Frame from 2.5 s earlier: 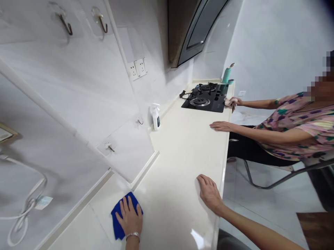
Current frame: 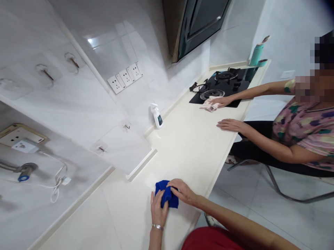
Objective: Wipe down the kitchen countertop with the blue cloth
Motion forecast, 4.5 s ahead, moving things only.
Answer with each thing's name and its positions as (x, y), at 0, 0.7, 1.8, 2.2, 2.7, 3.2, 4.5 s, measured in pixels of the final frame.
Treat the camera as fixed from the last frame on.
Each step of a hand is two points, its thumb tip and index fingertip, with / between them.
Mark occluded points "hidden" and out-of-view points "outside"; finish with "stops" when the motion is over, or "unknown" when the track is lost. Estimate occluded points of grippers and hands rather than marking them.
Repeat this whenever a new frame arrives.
blue cloth: (166, 194) (145, 179) (164, 186) (164, 186) (144, 206) (139, 211) (117, 179)
left hand: (165, 200)/(164, 190) (133, 188)/(137, 179) (155, 184)/(158, 178) (173, 191)/(166, 179) (138, 225)/(147, 206) (151, 204)/(146, 194) (117, 175)/(118, 171)
right hand: (172, 190)/(167, 188) (160, 177)/(153, 174) (171, 182)/(170, 183) (205, 176)/(203, 169) (192, 179)/(186, 171) (192, 179)/(187, 172) (196, 188)/(189, 175)

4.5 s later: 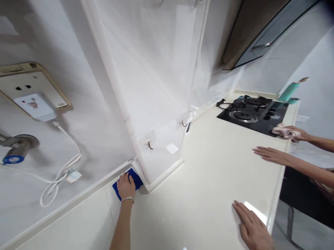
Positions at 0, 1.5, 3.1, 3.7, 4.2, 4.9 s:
blue cloth: (128, 184) outside outside (134, 218) (128, 185) (131, 206)
left hand: (131, 178)/(129, 173) outside/(198, 238) outside (143, 211)/(138, 199) (136, 179)/(133, 172) (141, 198)/(136, 188)

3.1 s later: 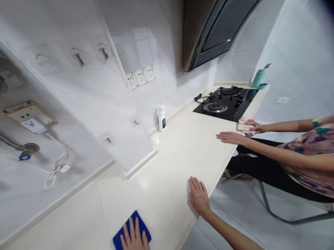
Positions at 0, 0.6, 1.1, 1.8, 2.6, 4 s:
blue cloth: (132, 234) (117, 197) (114, 176) (115, 189) (160, 216) (154, 209)
left hand: (142, 232)/(137, 218) (123, 192)/(120, 184) (120, 171)/(119, 166) (122, 183)/(120, 177) (172, 220)/(168, 202) (163, 207)/(160, 194)

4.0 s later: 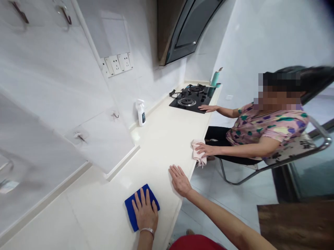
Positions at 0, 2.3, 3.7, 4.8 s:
blue cloth: (142, 207) (144, 202) (161, 158) (136, 137)
right hand: (174, 180)/(168, 170) (146, 212)/(139, 210) (156, 163)/(151, 156) (130, 139)/(130, 135)

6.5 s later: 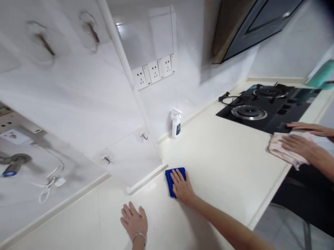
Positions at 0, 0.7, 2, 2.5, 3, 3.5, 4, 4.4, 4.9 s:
blue cloth: (176, 182) (171, 185) (125, 226) (122, 210) (119, 184) (118, 188) (135, 229) outside outside
left hand: (139, 208)/(129, 203) outside/(100, 245) (124, 225)/(119, 214) (127, 209)/(124, 197) (123, 183)/(121, 176) (123, 185)/(120, 178) (142, 230)/(139, 214) outside/(183, 240) outside
right hand: (173, 185)/(170, 174) (168, 188)/(164, 177) (203, 247)/(193, 234) (204, 245)/(195, 230) unknown

